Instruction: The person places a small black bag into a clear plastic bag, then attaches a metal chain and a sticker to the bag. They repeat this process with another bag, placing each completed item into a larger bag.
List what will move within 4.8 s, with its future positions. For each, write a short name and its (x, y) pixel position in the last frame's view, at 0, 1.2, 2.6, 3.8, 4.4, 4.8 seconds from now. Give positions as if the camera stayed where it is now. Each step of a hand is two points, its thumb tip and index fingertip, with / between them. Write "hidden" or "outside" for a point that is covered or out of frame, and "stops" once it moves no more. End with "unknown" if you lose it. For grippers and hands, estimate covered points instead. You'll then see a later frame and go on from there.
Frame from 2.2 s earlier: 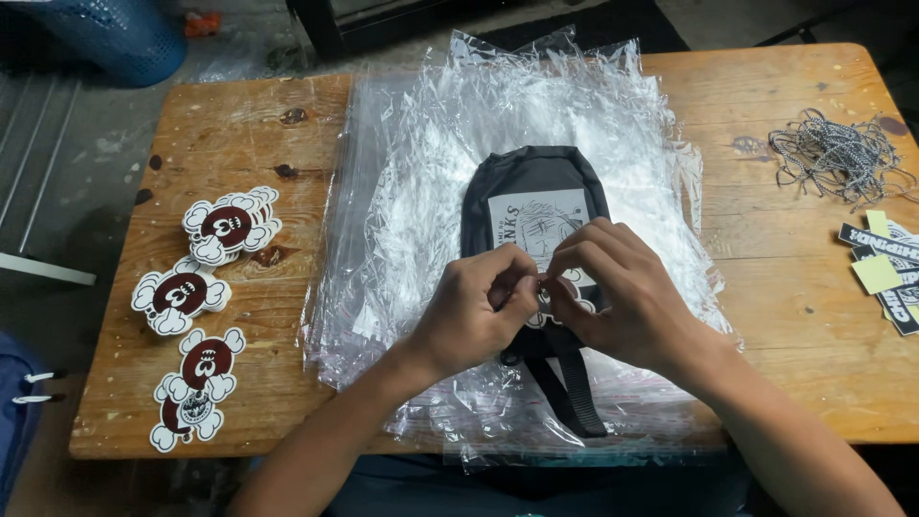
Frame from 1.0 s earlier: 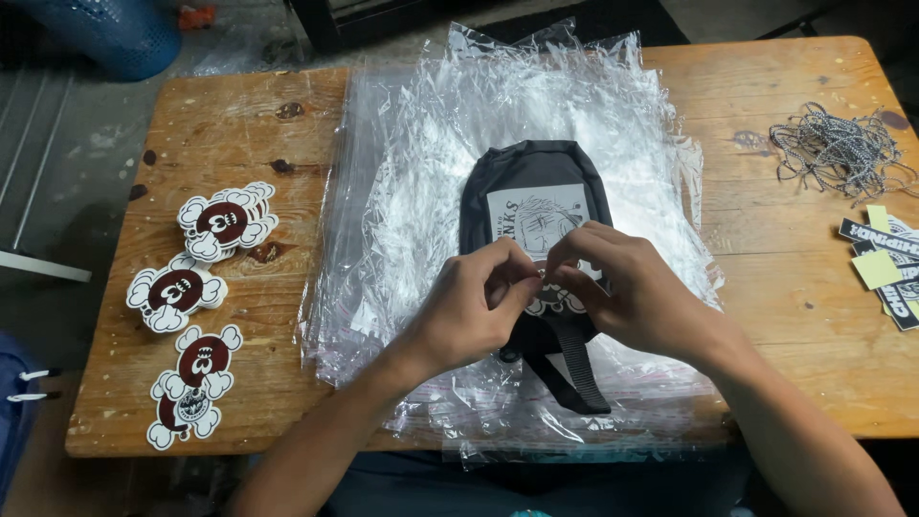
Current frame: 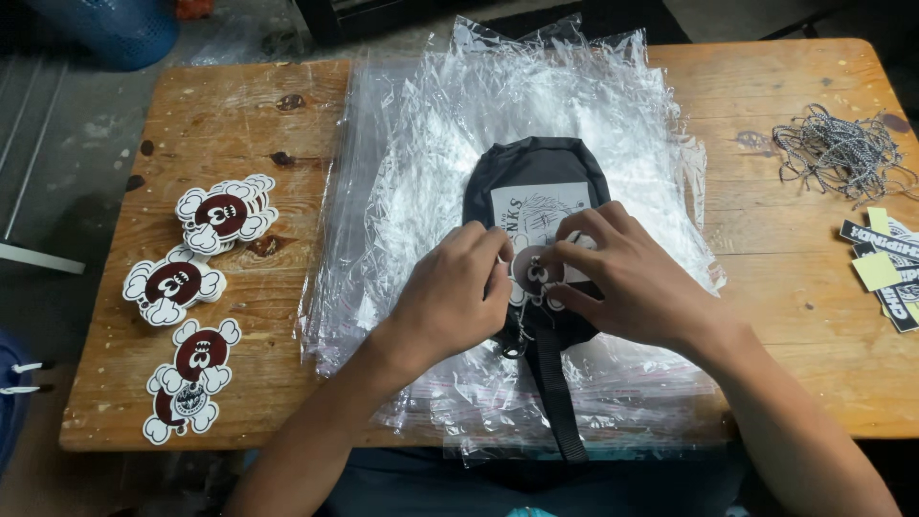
black pouch with white printed patch: (538, 238) (610, 253) (727, 457) (594, 236) (582, 190) (594, 196)
skull and crossbones tag: (543, 271) (615, 268) (742, 463) (593, 241) (575, 188) (589, 195)
clear plastic bag: (524, 241) (524, 241) (532, 251) (560, 258) (537, 246) (534, 246)
thin metal chain: (520, 309) (637, 346) outside (616, 288) hidden hidden
left hand: (501, 270)/(510, 265) (617, 270)/(579, 259) (531, 359)/(522, 349) (655, 381)/(654, 392) (581, 454)/(578, 371) (485, 395)/(467, 341)
right hand: (554, 295)/(556, 278) (675, 347)/(681, 282) (880, 507)/(838, 469) (653, 294)/(648, 264) (605, 274)/(627, 231) (639, 295)/(692, 282)

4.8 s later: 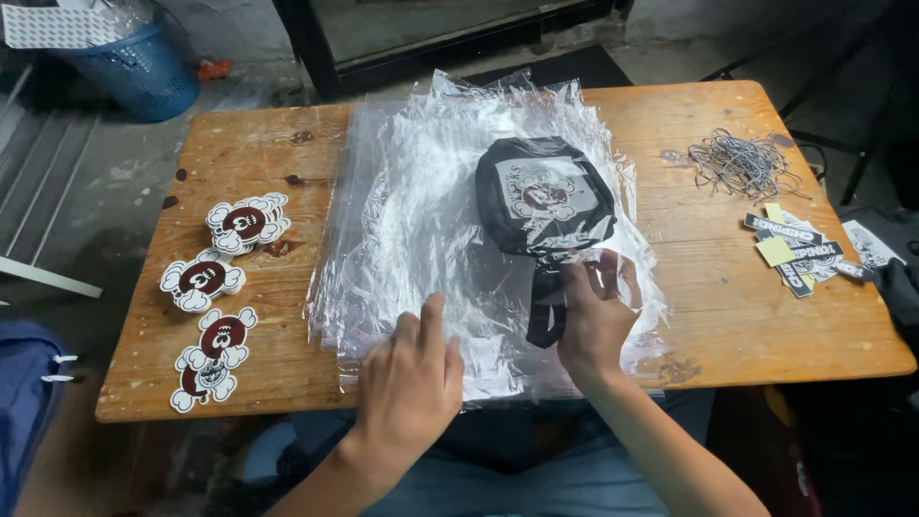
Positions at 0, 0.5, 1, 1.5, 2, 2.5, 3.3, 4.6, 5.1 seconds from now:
skull and crossbones tag: (540, 198) (542, 218) stops
small rectangular sticker: hidden (774, 247) (774, 247) (774, 247) (786, 244) (796, 241) (669, 337) (558, 297) hidden
left hand: (458, 344)/(442, 300) (437, 351)/(443, 333) (507, 287)/(497, 233) (505, 299)/(499, 221) (511, 294)/(508, 219) (508, 295)/(506, 224) (513, 355)/(509, 338) (521, 372)/(502, 327) (403, 369)/(441, 350)
right hand: (576, 265)/(623, 260) (571, 342)/(588, 271) (601, 273)/(612, 239) (527, 296)/(548, 227) (748, 252)/(759, 237) (792, 252)/(800, 264) (685, 346)/(687, 333) (515, 364)/(523, 333) (660, 344)/(644, 331)

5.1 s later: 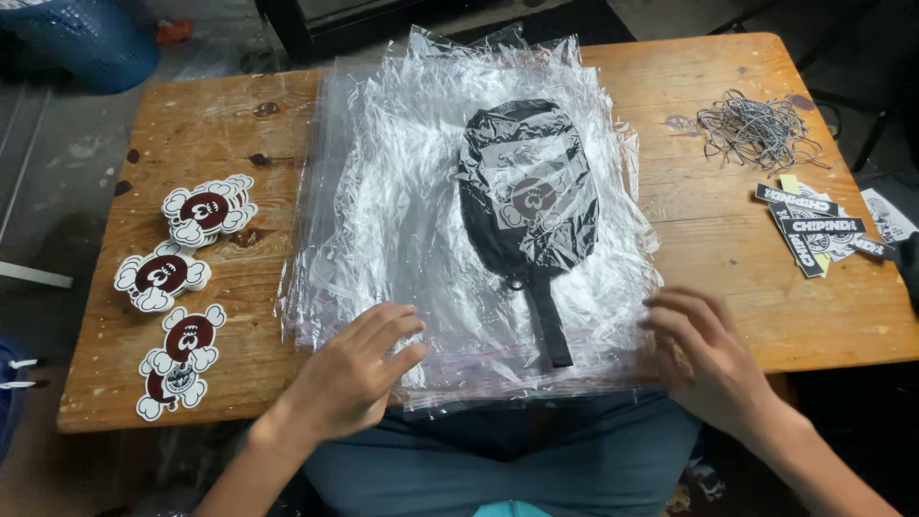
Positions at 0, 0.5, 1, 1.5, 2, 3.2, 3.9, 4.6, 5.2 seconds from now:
black pouch with white printed patch: (528, 190) (528, 190) (528, 190) (528, 190) (528, 190) (528, 190) (524, 196) (397, 376) outside
clear plastic bag: (485, 223) (488, 209) (492, 194) (492, 195) (492, 193) (491, 194) (497, 183) (365, 305) outside
left hand: (383, 368)/(421, 349) (402, 347)/(399, 336) (393, 272)/(397, 291) (381, 254)/(392, 274) (380, 251)/(391, 268) (446, 284)/(451, 257) (492, 283)/(521, 240) (250, 404)/(240, 364) outside
right hand: (660, 335)/(643, 323) (654, 303)/(628, 293) (638, 240)/(631, 254) (663, 213)/(642, 231) (657, 299)/(625, 242) (604, 232)/(604, 236) (526, 293)/(531, 225) (537, 356)/(492, 316) outside

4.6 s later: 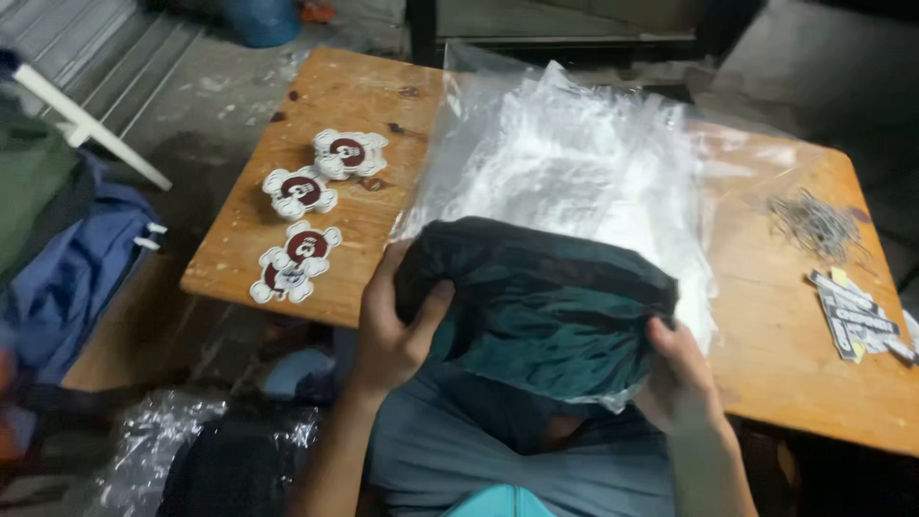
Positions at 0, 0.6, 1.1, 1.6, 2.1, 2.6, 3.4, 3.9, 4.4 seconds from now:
black pouch with white printed patch: (534, 309) outside (218, 507) (221, 495) (270, 457) stops
black pouch with white printed patch: hidden hidden hidden hidden outside outside outside outside (702, 210)
clear plastic bag: (553, 237) (208, 503) (195, 497) (198, 482) (253, 449) stops
left hand: (444, 281)/(437, 254) outside outside outside (492, 468)/(491, 467) outside outside outside (732, 184)/(746, 175)
right hand: (654, 325)/(615, 290) (289, 465)/(283, 461) (227, 442)/(223, 403) (228, 434)/(241, 389) (627, 450)/(618, 449) outside outside outside outside

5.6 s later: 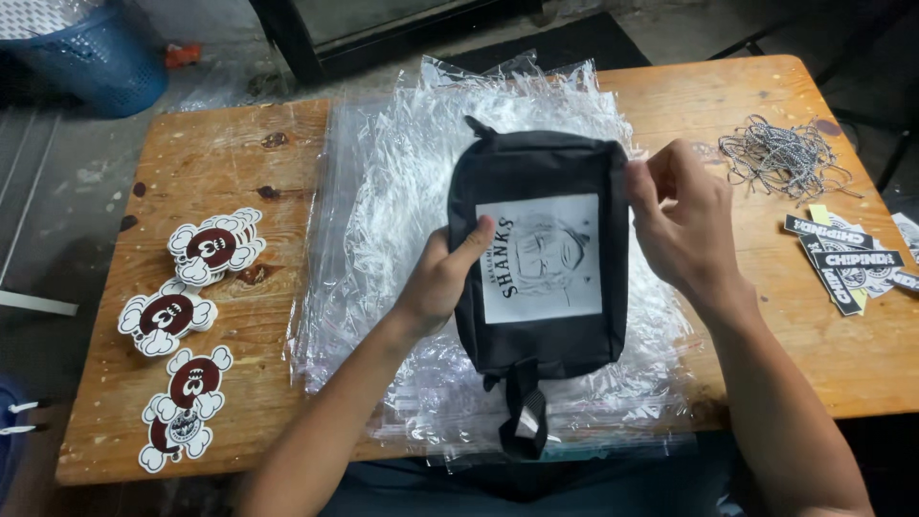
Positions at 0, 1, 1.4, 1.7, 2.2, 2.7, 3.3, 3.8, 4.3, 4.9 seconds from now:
skull and crossbones tag: (194, 382) (194, 382) (194, 382) (194, 382) (194, 382) (194, 382) (196, 389) (307, 289) (504, 225) (520, 236)
thin metal chain: hidden hidden hidden (797, 144) (747, 139) (260, 321) (317, 297) (379, 271) (583, 160) (548, 223)
left hand: (506, 200)/(525, 238) (506, 275)/(498, 254) (509, 276)/(500, 253) (512, 278)/(503, 254) (412, 395)/(425, 379) outside outside (302, 311)/(299, 303) (521, 223)/(515, 222) (521, 240)/(510, 240)
right hand: (631, 161)/(646, 188) (800, 118)/(786, 133) (750, 186)/(742, 171) (792, 134)/(798, 138) (772, 76)/(783, 55) (255, 331)/(257, 326) (191, 385)/(240, 369) (394, 271)/(390, 274) (597, 180)/(585, 171) (554, 243)/(549, 231)

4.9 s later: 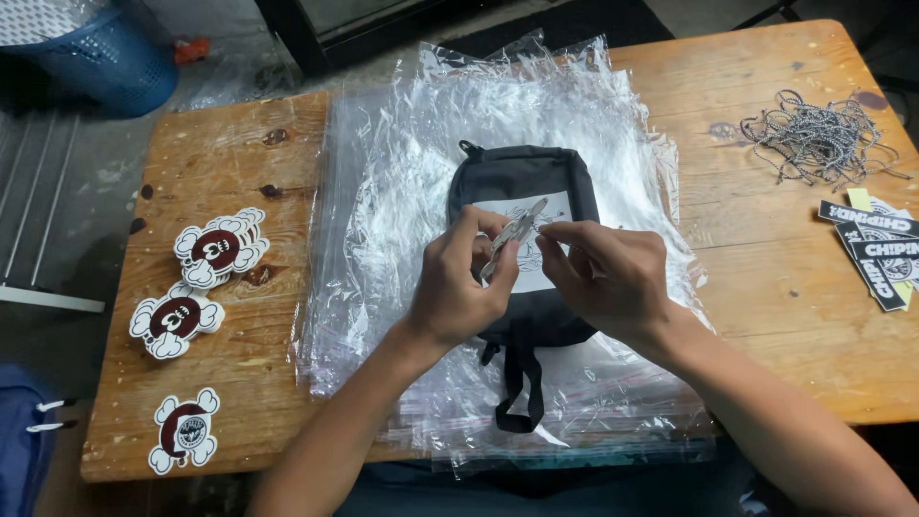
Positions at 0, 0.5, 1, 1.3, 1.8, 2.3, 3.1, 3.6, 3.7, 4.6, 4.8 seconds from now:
skull and crossbones tag: (513, 238) (512, 243) (511, 249) (509, 246) (512, 233) (515, 230) (518, 235) (524, 244) (525, 254) (520, 246) (520, 246)
thin metal chain: (541, 225) (543, 221) (544, 222) (536, 227) (545, 214) (546, 212) (534, 223) (552, 236) (549, 233) (536, 309) hidden
left hand: (512, 244)/(501, 244) (517, 249)/(506, 250) (519, 251)/(509, 255) (511, 250)/(503, 253) (493, 244)/(497, 246) (495, 245)/(496, 246) (496, 237)/(500, 242) (490, 266)/(508, 247) (489, 303)/(514, 260) (500, 304)/(509, 306) (504, 300)/(513, 303)
right hand: (548, 246)/(542, 235) (549, 238)/(544, 231) (542, 240)/(540, 238) (538, 238)/(544, 214) (553, 228)/(553, 194) (553, 228)/(558, 188) (546, 229)/(535, 219) (570, 210)/(572, 208) (556, 242)/(552, 231) (557, 315)/(540, 312) (548, 333)/(537, 335)

